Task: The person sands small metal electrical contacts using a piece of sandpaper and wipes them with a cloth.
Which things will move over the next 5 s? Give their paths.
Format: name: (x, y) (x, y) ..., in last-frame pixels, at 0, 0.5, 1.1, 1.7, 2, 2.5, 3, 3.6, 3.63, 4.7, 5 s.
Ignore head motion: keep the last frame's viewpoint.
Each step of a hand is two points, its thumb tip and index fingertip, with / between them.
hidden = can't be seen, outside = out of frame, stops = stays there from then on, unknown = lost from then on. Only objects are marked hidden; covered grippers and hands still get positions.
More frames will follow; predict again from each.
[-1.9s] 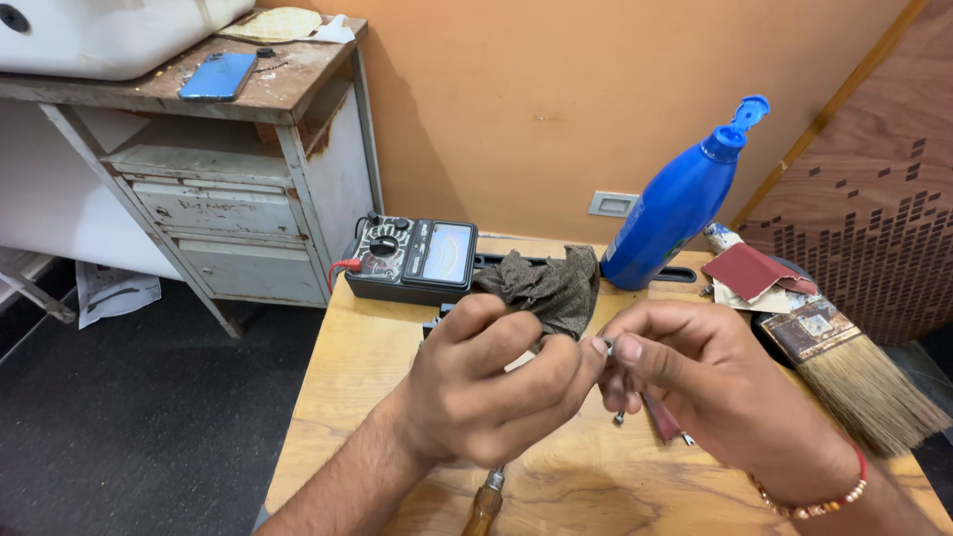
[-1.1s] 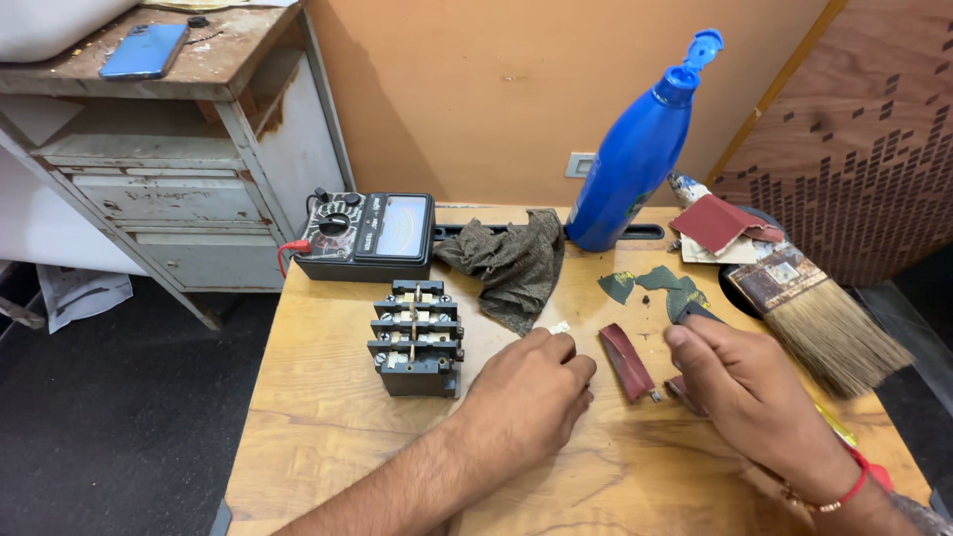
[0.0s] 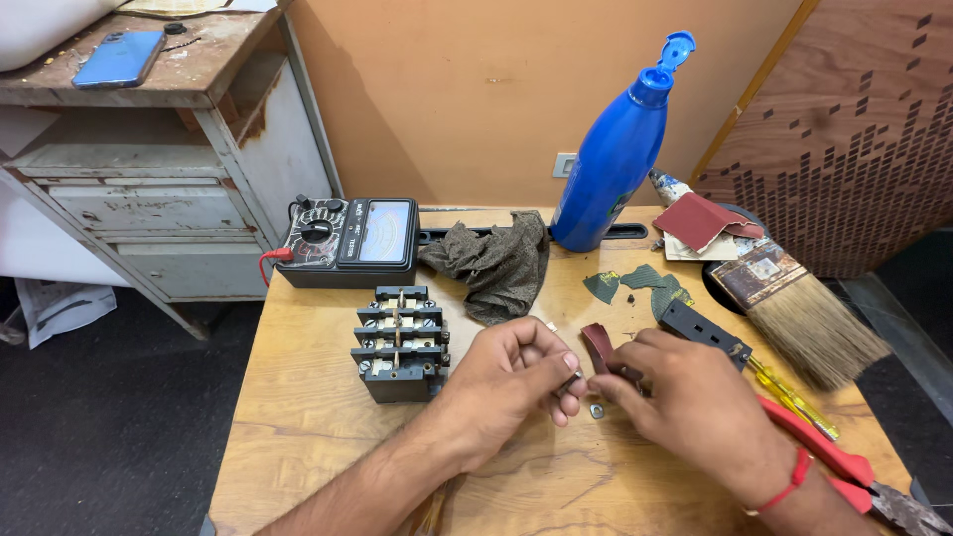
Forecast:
folded maroon sandpaper strip: (600, 350) (660, 359) (617, 376) (595, 360) (560, 348) (594, 358) (632, 341) (677, 355) (677, 351) (640, 365) (634, 378)
small metal contact screw: (575, 377) (590, 373) (603, 370) hidden hidden hidden hidden (594, 372) (595, 372) (617, 385) (616, 377)
left hand: (573, 357)/(570, 365) (579, 372)/(587, 347) (596, 375)/(603, 354) (584, 433)/(608, 398) (574, 485)/(592, 459) (517, 495)/(524, 473) (517, 461)/(510, 445) (584, 377)/(592, 362) (584, 375)/(592, 362) (619, 379)/(625, 366) (616, 396)/(614, 396)
right hand: (601, 377)/(615, 365) (685, 365)/(666, 336) (632, 389)/(612, 368) (589, 369)/(589, 315) (559, 368)/(554, 327) (594, 380)/(586, 341) (630, 367)/(626, 328) (672, 378)/(693, 360) (669, 379)/(692, 360) (647, 357)/(621, 341) (645, 370)/(613, 355)

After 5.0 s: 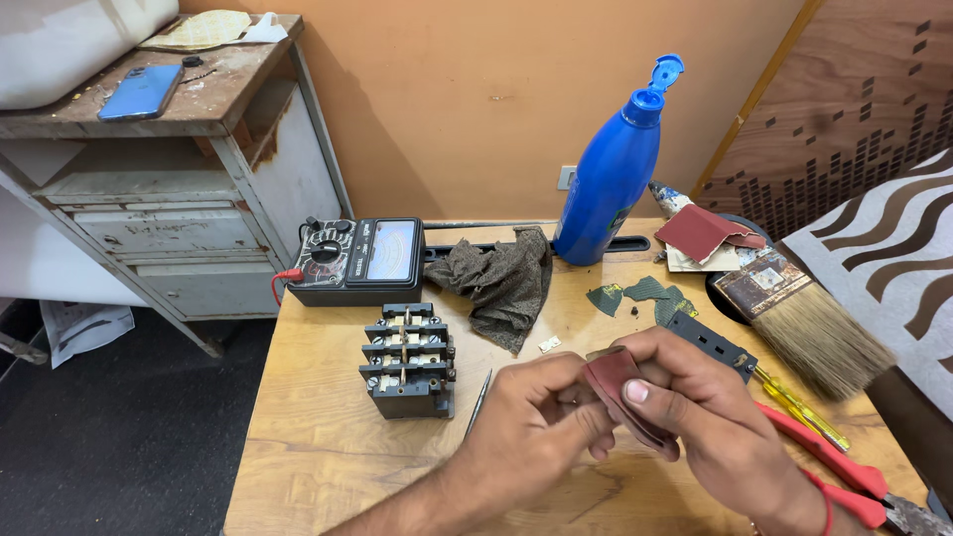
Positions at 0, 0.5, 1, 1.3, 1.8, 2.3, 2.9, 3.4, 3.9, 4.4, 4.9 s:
folded maroon sandpaper strip: (625, 396) (633, 382) (604, 367) (614, 350) (606, 347) (651, 320) (616, 339) (604, 370) (616, 363) (597, 371) (579, 379)
small metal contact screw: (613, 393) (609, 380) hidden hidden hidden (601, 365) (625, 400) (597, 369) (569, 337) (572, 364) (589, 386)
left hand: (614, 411)/(613, 411) (599, 378)/(614, 389) (602, 362)/(602, 378) (613, 380)/(616, 383) (607, 386)/(607, 393) (599, 368)/(603, 374) (609, 403)/(618, 398) (591, 387)/(600, 394) (557, 345)/(561, 340) (556, 374)/(556, 372) (578, 412)/(585, 403)
right hand: (643, 386)/(612, 370) (642, 357)/(629, 378) (630, 327)/(612, 358) (634, 326)/(618, 367) (628, 326)/(613, 367) (670, 284)/(659, 334) (637, 330)/(635, 345) (630, 335)/(618, 367) (581, 366)/(584, 356) (608, 437)/(572, 405) (605, 421)/(597, 379)

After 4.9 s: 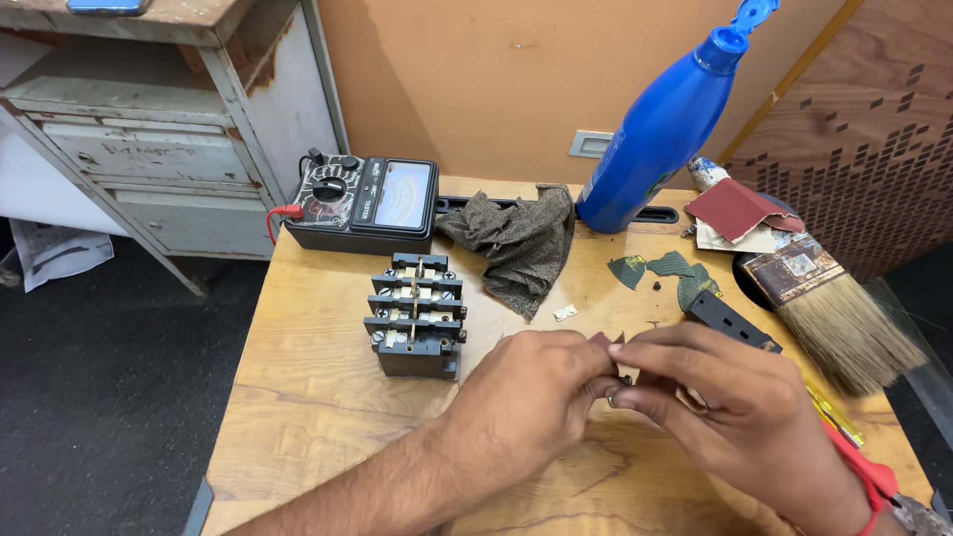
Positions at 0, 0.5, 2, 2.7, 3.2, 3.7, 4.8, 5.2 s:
folded maroon sandpaper strip: (605, 351) (609, 353) (595, 349) (588, 367) stops
small metal contact screw: (617, 360) (627, 381) hidden hidden hidden hidden hidden hidden
left hand: (602, 386)/(608, 377) (598, 381)/(597, 379) (562, 394)/(559, 395) stops
right hand: (628, 398)/(626, 353) (622, 402)/(617, 375) (596, 380)/(592, 375) (604, 365)/(593, 363) (609, 364)/(595, 364) (610, 364)/(603, 355) (609, 375)/(601, 375) (609, 380)/(604, 376)

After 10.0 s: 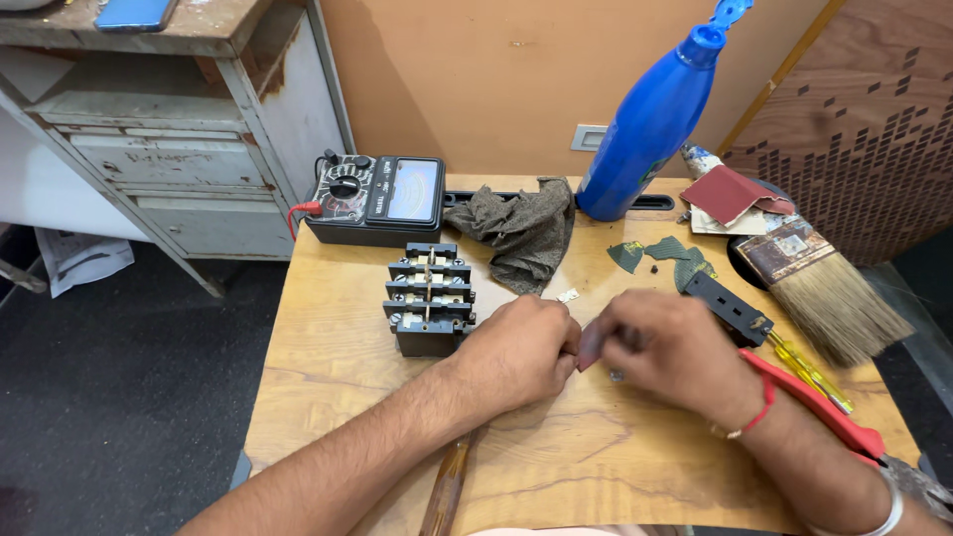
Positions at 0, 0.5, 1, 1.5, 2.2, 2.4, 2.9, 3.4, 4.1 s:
small metal contact screw: hidden hidden hidden (622, 303) (642, 302) hidden hidden hidden hidden
right hand: (608, 344)/(606, 344) (612, 343)/(614, 336) (608, 346)/(602, 340) (632, 307)/(628, 292) (650, 304)/(637, 301) (632, 339)/(611, 320) (609, 353)/(598, 344) (613, 342)/(600, 331) (621, 341)/(610, 328)

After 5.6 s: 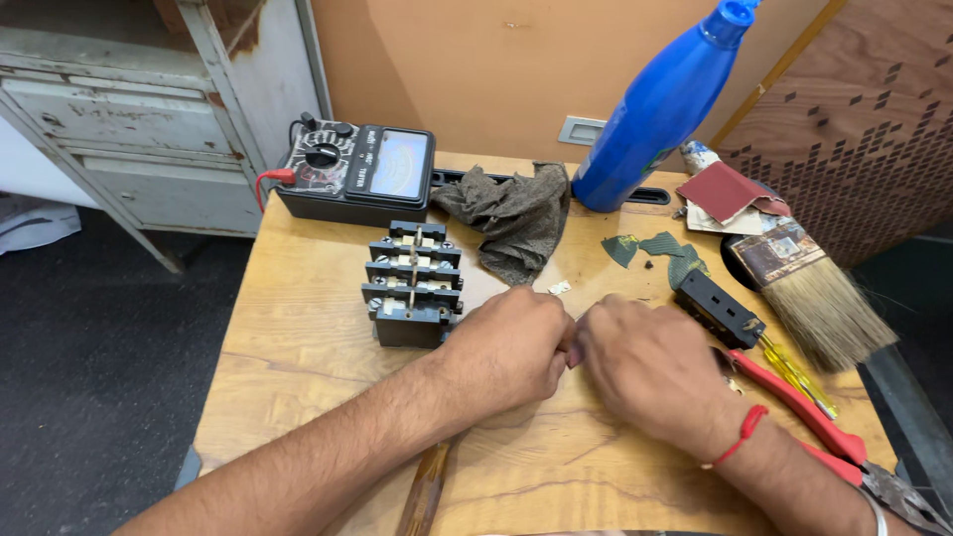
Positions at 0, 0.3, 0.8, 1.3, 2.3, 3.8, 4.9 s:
folded maroon sandpaper strip: (575, 350) (573, 350) (570, 350) (580, 348) (582, 339) (590, 341) (595, 340)
left hand: (559, 356)/(563, 362) (560, 358)/(561, 362) (560, 359)/(559, 358) (558, 360)/(562, 363) (561, 355)/(554, 357) (625, 348)/(628, 324) (569, 368)/(562, 360)
right hand: (590, 342)/(599, 335) (592, 349)/(595, 336) (598, 360)/(599, 344) (597, 345)/(600, 339) (597, 321)/(619, 337) (634, 351)/(641, 324) (607, 369)/(617, 353)

